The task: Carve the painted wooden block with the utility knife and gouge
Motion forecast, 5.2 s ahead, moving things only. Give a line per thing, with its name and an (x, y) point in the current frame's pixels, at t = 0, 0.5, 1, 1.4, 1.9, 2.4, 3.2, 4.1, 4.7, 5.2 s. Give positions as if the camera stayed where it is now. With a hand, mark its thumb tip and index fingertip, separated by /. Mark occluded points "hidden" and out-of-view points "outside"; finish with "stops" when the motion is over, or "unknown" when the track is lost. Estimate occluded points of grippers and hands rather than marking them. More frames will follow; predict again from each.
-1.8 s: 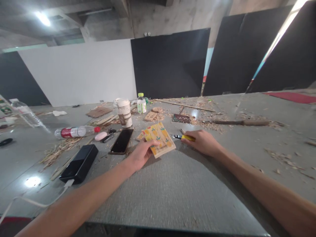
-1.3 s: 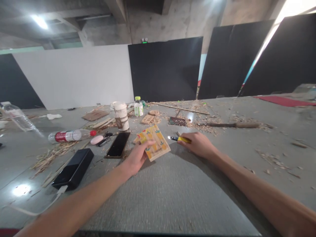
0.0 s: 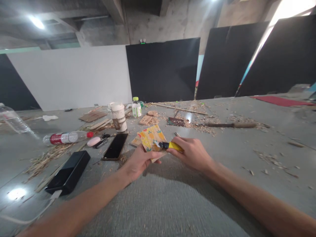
right hand: (168, 150)/(172, 147) (165, 154)/(170, 150) stops

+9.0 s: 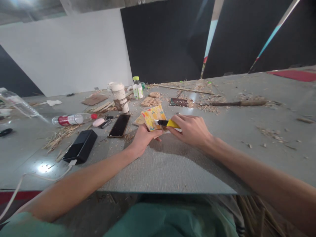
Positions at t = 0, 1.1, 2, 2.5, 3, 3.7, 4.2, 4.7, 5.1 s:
yellow utility knife: (171, 124) (172, 124) (171, 128) (169, 127) (168, 128) (169, 127) (168, 128) (167, 129) (169, 126)
left hand: (167, 131)/(165, 123) (166, 129)/(163, 121) (167, 131)/(164, 122) (168, 130)/(164, 123) (167, 128)/(164, 121) (165, 128)/(163, 121) (164, 126)/(162, 122) (161, 125)/(162, 121) (160, 124)/(162, 121)
right hand: (169, 129)/(174, 124) (170, 129)/(175, 124) (166, 133)/(174, 127) (169, 134)/(173, 128) (169, 134)/(171, 128) (169, 133)/(171, 126) (168, 134)/(170, 127) (166, 134)/(168, 128) (166, 132)/(166, 125)

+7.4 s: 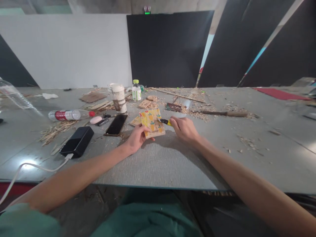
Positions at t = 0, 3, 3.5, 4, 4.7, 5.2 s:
yellow painted wooden block: (153, 122) (151, 125) (151, 125) (151, 125) (147, 119) (147, 118)
yellow utility knife: (169, 122) (166, 127) (167, 127) (166, 127) (168, 125) (164, 129)
left hand: (151, 121)/(154, 120) (147, 119)/(151, 121) (145, 118)/(150, 118) (147, 118)/(151, 119) (155, 127)/(154, 120) (158, 130)/(155, 117)
right hand: (166, 127)/(167, 121) (165, 130)/(167, 124) (166, 131)/(167, 124) (165, 131)/(166, 125) (164, 129)/(167, 124) (160, 136)/(161, 128)

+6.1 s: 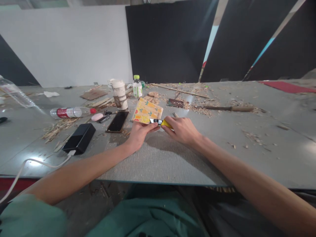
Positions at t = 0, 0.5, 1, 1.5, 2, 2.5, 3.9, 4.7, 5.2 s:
yellow painted wooden block: (148, 112) (147, 112) (147, 112) (146, 116) (158, 133) (153, 128) (151, 126) (148, 128) (148, 128)
small wooden-handled gouge: (175, 115) (175, 115) (175, 115) (175, 115) (178, 119) (170, 111) (157, 128) (156, 131) (156, 130)
left hand: (159, 123)/(156, 115) (159, 123)/(155, 112) (157, 122)/(154, 116) (145, 113)/(146, 112) (157, 122)/(158, 123) (149, 115)/(152, 117) (142, 111)/(156, 112) (137, 108)/(153, 111) (137, 108)/(151, 111)
right hand: (163, 131)/(164, 123) (163, 131)/(165, 124) (164, 129)/(167, 122) (171, 123)/(172, 117) (180, 121)/(183, 117) (174, 116)/(175, 111) (165, 131)/(165, 124) (162, 134)/(166, 130) (162, 134)/(167, 130)

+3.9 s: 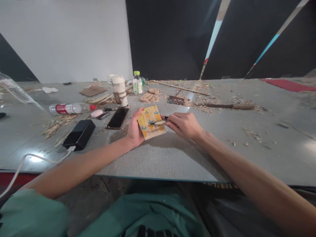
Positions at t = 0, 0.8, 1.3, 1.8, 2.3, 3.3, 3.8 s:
yellow painted wooden block: (151, 122) (149, 124) (148, 124) (147, 124) (150, 126) stops
small wooden-handled gouge: (159, 123) (157, 126) (157, 126) (154, 125) (158, 130) (162, 130) (161, 130)
right hand: (165, 127)/(166, 121) (163, 131)/(167, 127) (162, 131)/(167, 127) (158, 127)/(166, 130) (161, 135)/(167, 138) (159, 137)/(167, 143) (159, 138)/(169, 149)

